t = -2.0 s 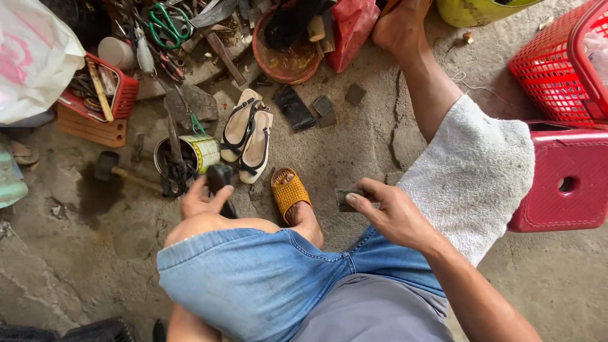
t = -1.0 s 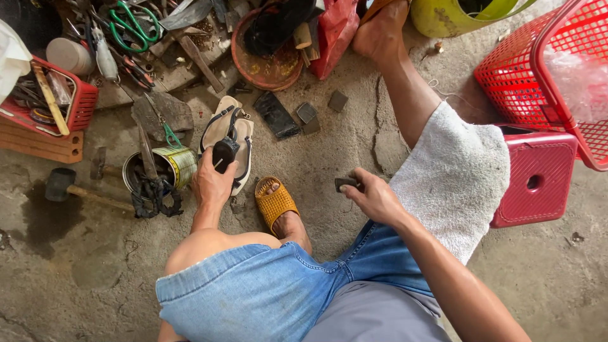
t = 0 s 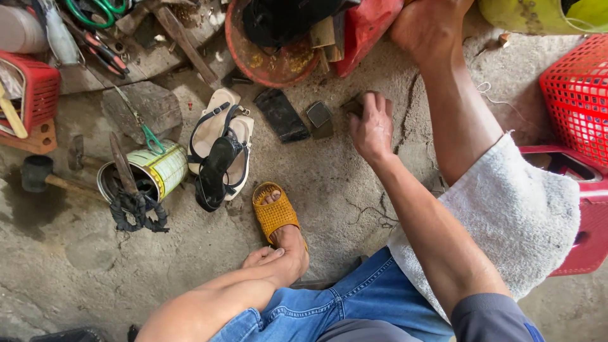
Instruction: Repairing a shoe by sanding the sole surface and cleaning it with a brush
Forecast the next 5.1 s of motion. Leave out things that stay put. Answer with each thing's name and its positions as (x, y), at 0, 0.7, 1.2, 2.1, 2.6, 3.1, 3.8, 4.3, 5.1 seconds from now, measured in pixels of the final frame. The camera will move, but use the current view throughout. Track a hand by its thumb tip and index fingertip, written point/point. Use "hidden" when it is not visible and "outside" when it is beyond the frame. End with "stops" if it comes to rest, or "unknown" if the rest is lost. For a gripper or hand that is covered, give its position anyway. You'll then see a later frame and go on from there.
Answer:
grey square rubber piece: (354, 105) (352, 243) outside outside outside outside outside (129, 289) (117, 287)
small stack of dark rubber pieces: (320, 118) (320, 118) (320, 118) (320, 118) (320, 118) (320, 118) (320, 118) (318, 123) (326, 134)
thin white stick: hidden hidden outside outside outside outside outside (92, 336) (74, 341)
left hand: (298, 281)/(296, 286) (104, 296)/(105, 287) outside outside outside outside outside (149, 297)/(96, 278) (142, 295)/(77, 271)
right hand: (352, 119)/(361, 105) (361, 245)/(363, 239) outside outside outside outside/(368, 319) (368, 311)/(348, 277) (323, 148)/(331, 122) (339, 152)/(335, 130)

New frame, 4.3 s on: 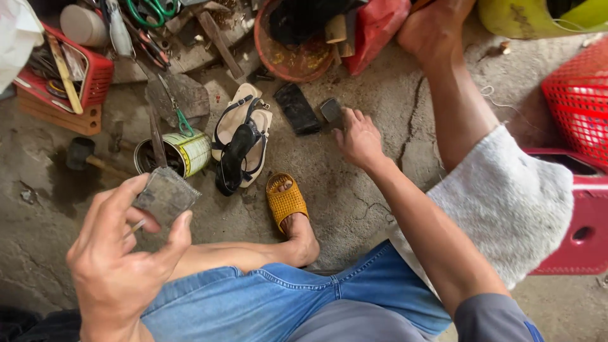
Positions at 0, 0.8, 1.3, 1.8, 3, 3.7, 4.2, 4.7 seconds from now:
grey square rubber piece: (167, 197) (157, 194) (157, 192) (199, 227) (195, 271) (229, 160) (239, 155) (233, 160)
small stack of dark rubber pieces: (332, 111) (338, 124) (336, 129) (299, 162) hidden hidden hidden hidden
thin white stick: (136, 227) (122, 228) (125, 224) (177, 249) hidden hidden hidden hidden
left hand: (181, 210)/(144, 179) (176, 207)/(130, 173) (176, 208)/(133, 173) (217, 247)/(181, 206) (215, 291)/(172, 255) (239, 163)/(217, 153) (251, 161)/(230, 151) (244, 168)/(224, 159)
right hand: (336, 130)/(344, 108) (350, 139)/(348, 118) (339, 137)/(346, 122) (292, 170)/(296, 164) (352, 323)/(342, 246) (457, 239)/(492, 225) (405, 94)/(421, 67) outside

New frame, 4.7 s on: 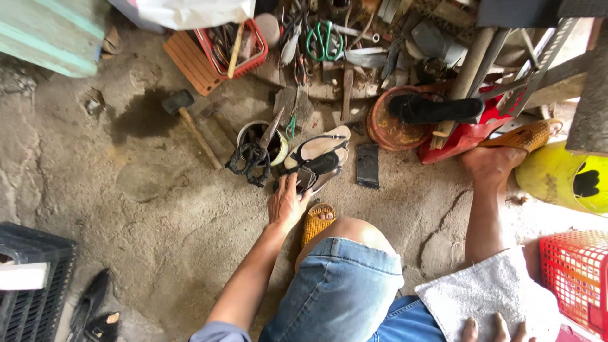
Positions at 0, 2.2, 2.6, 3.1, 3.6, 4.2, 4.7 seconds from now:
red plastic stool: (575, 335) outside outside outside outside outside outside
left hand: (311, 189)/(296, 174) (244, 167)/(256, 156) (237, 188)/(245, 170) (253, 256)/(257, 229) (235, 279)/(237, 250) (214, 235)/(218, 219) (232, 227)/(233, 211)
right hand: (476, 127)/(488, 116) outside outside outside outside outside outside

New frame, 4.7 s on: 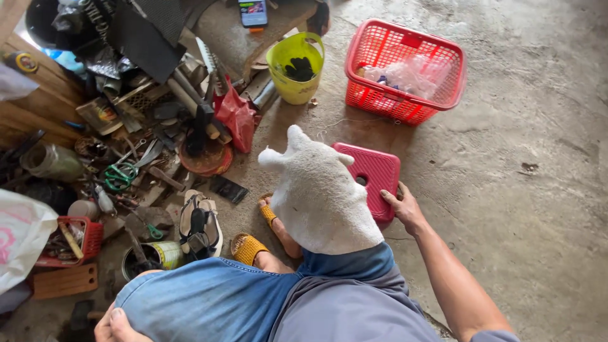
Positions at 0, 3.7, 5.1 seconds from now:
grey sandal with worn studded sole: hidden (272, 56) (226, 206)
left hand: (117, 311)/(120, 306) (136, 264)/(111, 269) (240, 232)/(207, 226)
right hand: (382, 191)/(390, 180) (315, 63)/(316, 69) (251, 234)/(245, 212)

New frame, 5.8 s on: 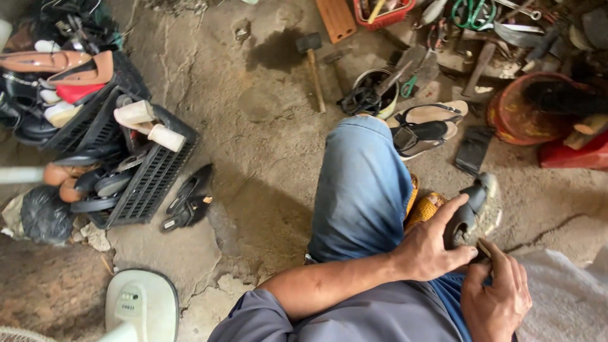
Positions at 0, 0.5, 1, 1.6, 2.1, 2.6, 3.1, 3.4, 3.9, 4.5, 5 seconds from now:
grey sandal with worn studded sole: (474, 212) (493, 205) (507, 220) (504, 232) (497, 230) (507, 239) (501, 264) (506, 261) (530, 261) (517, 230) (514, 235)
left hand: (469, 250)/(464, 194) (466, 239)/(461, 190) (464, 249)/(474, 199) (458, 249)/(470, 201) (440, 234)/(452, 189) (449, 251)/(463, 200) (465, 252)/(479, 227) (467, 249)/(482, 214) (474, 253)/(467, 234) (445, 211)/(452, 222) (431, 201)/(432, 210)
right hand: (488, 263)/(485, 240) (480, 266)/(495, 243) (484, 258)/(519, 238) (498, 261)/(529, 249) (532, 281)/(534, 269) (508, 268)/(572, 264) (522, 286)/(529, 259) (528, 291)/(542, 264) (550, 282)/(568, 261) (519, 271)/(589, 268) (529, 275)/outside

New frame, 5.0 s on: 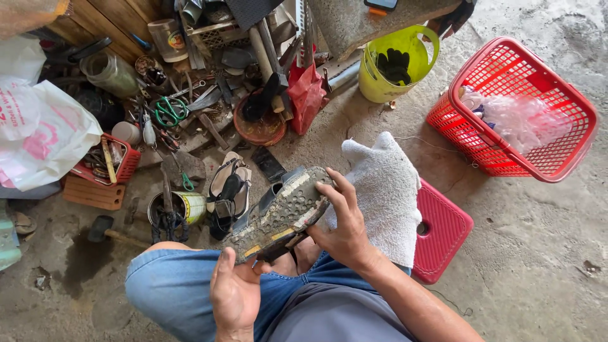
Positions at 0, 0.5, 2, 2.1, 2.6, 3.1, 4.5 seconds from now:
grey sandal with worn studded sole: (279, 215) (265, 227) (246, 240) (256, 250) (270, 224) (260, 232) (265, 231)
left hand: (230, 252)/(238, 254) (266, 244)/(275, 237) (232, 255)/(236, 237) (241, 259)/(242, 241) (276, 250)/(265, 213) (249, 245)/(241, 206) (274, 254)/(252, 208)
right hand: (312, 222)/(318, 186) (305, 231)/(304, 192) (314, 228)/(298, 209) (314, 233)/(296, 204) (294, 247)/(292, 215) (292, 273)/(283, 242) (290, 246)/(280, 217)

